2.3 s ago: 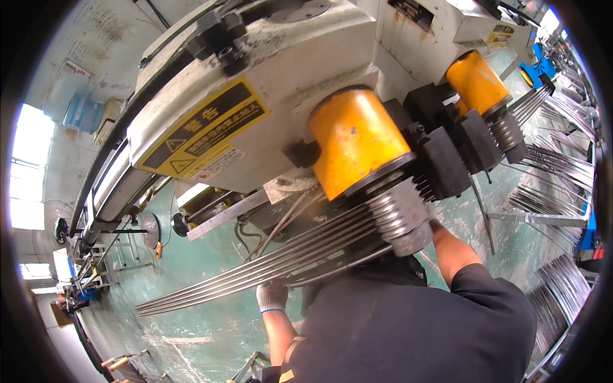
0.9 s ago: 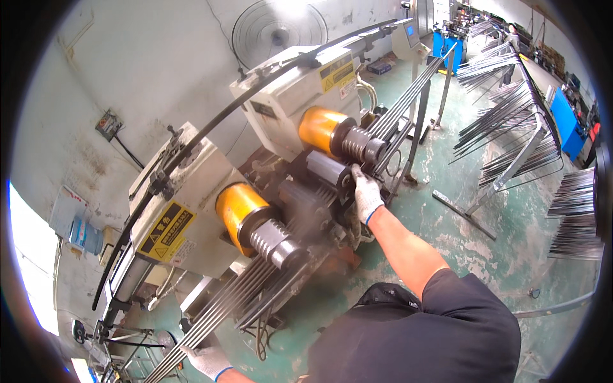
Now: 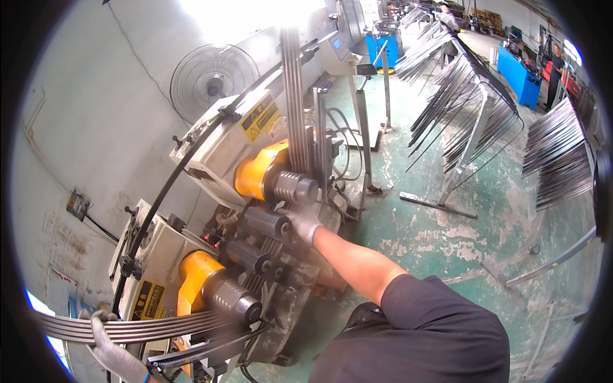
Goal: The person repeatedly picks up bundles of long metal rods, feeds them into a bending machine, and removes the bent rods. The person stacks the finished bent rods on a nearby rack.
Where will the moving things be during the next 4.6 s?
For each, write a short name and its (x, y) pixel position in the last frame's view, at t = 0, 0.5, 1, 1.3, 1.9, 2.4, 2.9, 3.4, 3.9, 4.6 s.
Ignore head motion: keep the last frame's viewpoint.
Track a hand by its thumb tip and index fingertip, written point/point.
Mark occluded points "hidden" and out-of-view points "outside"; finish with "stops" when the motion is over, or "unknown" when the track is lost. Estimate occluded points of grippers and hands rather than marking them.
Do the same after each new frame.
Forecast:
bundle of long metal rods: (266, 260) (278, 250) (276, 249) (276, 249) (278, 248) (274, 262) (274, 250) (277, 252) (359, 259) (522, 142)
left hand: (92, 319)/(91, 309) (112, 252)/(106, 242) (112, 256)/(104, 245) (112, 256)/(104, 244) (111, 250)/(103, 241) (109, 274)/(104, 266) (109, 280)/(100, 269) (109, 283)/(104, 276) outside (439, 270)/(440, 266)
right hand: (279, 213)/(282, 208) (287, 210)/(284, 202) (286, 211)/(278, 205) (287, 211)/(278, 206) (286, 215)/(283, 206) (287, 221)/(286, 221) (288, 219)/(287, 220) (287, 220)/(287, 218) (346, 236)/(342, 233) (502, 103)/(502, 102)

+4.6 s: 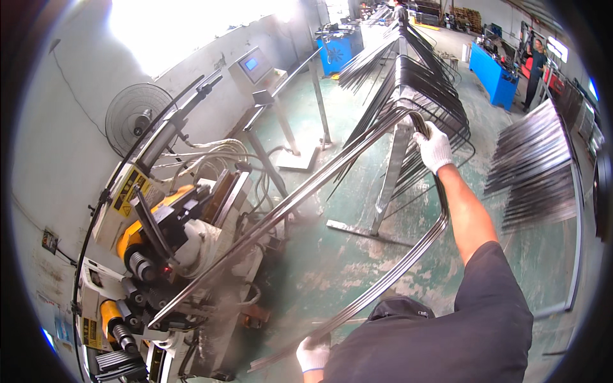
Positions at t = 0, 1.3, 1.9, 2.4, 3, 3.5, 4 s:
left hand: (308, 337)/(312, 334) outside outside unknown
right hand: (417, 134)/(419, 131) (334, 289)/(330, 286) (278, 382)/(277, 377) outside unknown

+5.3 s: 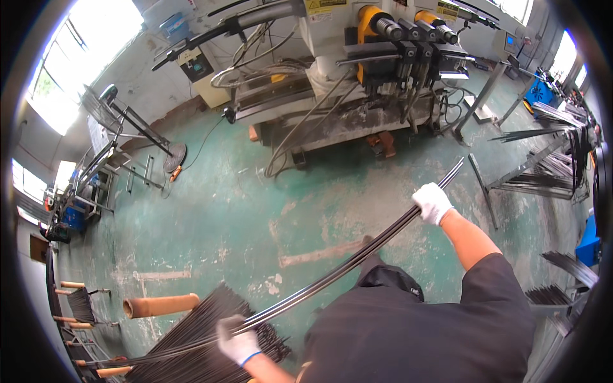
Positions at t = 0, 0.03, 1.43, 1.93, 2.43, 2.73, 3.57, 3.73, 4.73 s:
bundle of long metal rods: (326, 281) (326, 277) (369, 109) (390, 102) (339, 114) (347, 110) (359, 105) (358, 104) (314, 72)
left hand: (217, 324)/(223, 323) (209, 321)/(215, 320) (286, 59)/(289, 60) (309, 58)/(317, 59) (291, 62)/(296, 63) (295, 60)/(304, 59) (273, 74)/(286, 72) (211, 105)/(225, 99) (170, 122)/(177, 119)
right hand: (420, 208)/(420, 204) (427, 197)/(429, 194) (439, 55)/(436, 54) (430, 57)/(427, 55) (432, 57)/(429, 60) (443, 76)/(439, 79) (411, 118)/(409, 119) (404, 133)/(403, 136) (375, 146)/(384, 150)

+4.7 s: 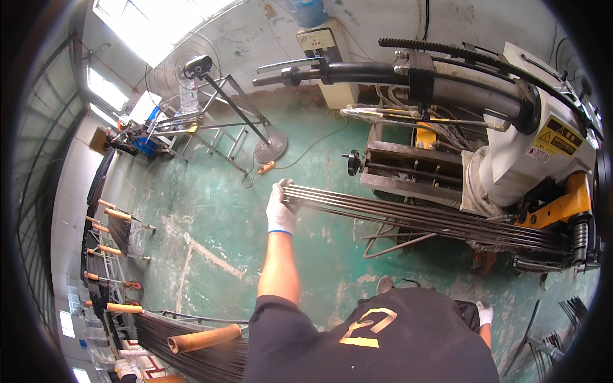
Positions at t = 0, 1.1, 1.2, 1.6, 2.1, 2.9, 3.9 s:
bundle of long metal rods: (488, 230) (558, 255) (558, 249) (552, 246) (544, 249) (479, 242) (481, 241)
left hand: (274, 185)/(284, 181) (279, 182)/(293, 177) (263, 192)/(281, 184) (270, 176)/(283, 172) (278, 185)/(289, 182) (296, 193)/(291, 185) (289, 187)/(290, 180)
right hand: (478, 302)/(481, 306) (465, 314)/(470, 321) (463, 313)/(467, 320) (466, 311)/(470, 318) (465, 313)/(470, 321) (474, 308)/(476, 309) (474, 300)/(476, 301)

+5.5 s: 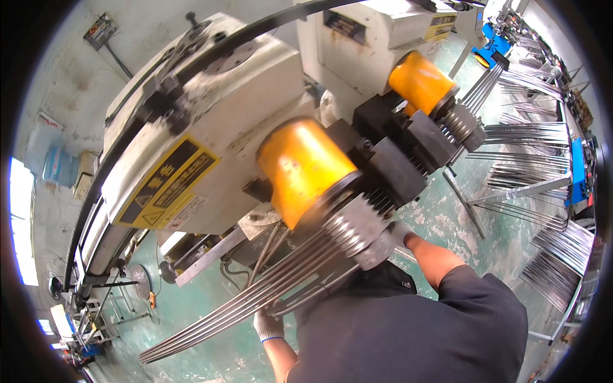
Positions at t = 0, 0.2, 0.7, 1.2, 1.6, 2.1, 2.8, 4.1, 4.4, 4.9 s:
bundle of long metal rods: (321, 249) (321, 249) (321, 249) (321, 249) (389, 194) (412, 182) (428, 174) (418, 176) (418, 180) (423, 184)
left hand: (265, 313)/(262, 307) (268, 303)/(266, 297) (264, 304)/(274, 297) (200, 338)/(195, 323) (160, 354)/(156, 329) unknown
right hand: (383, 233)/(385, 229) (391, 229)/(393, 229) (420, 256)/(423, 255) (432, 183)/(429, 176) (434, 148)/(421, 141) (411, 125)/(403, 120) (416, 128)/(411, 119) (408, 129)/(404, 119) (401, 129)/(396, 121) (402, 137)/(397, 131)

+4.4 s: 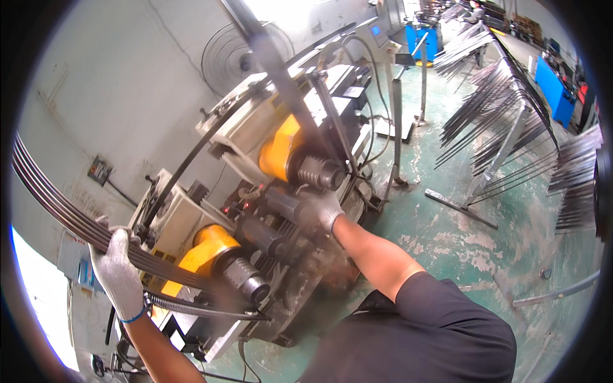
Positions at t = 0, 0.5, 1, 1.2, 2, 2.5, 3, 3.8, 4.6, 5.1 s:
bundle of long metal rods: (292, 235) (299, 237) (293, 249) (292, 248) (430, 238) (536, 184) (534, 111) hidden hidden hidden
left hand: (118, 233)/(107, 221) (113, 238)/(107, 225) (114, 245)/(109, 234) (114, 244)/(111, 235) (267, 371)/(266, 365) (452, 276)/(454, 269) (489, 208)/(482, 207) (459, 338)/(453, 338) outside outside
right hand: (303, 195)/(304, 189) (316, 199)/(313, 195) (313, 202)/(312, 200) (312, 201)/(311, 198) (460, 195)/(459, 196) (540, 129)/(540, 131) (528, 90)/(528, 90) (487, 225)/(485, 220) outside outside

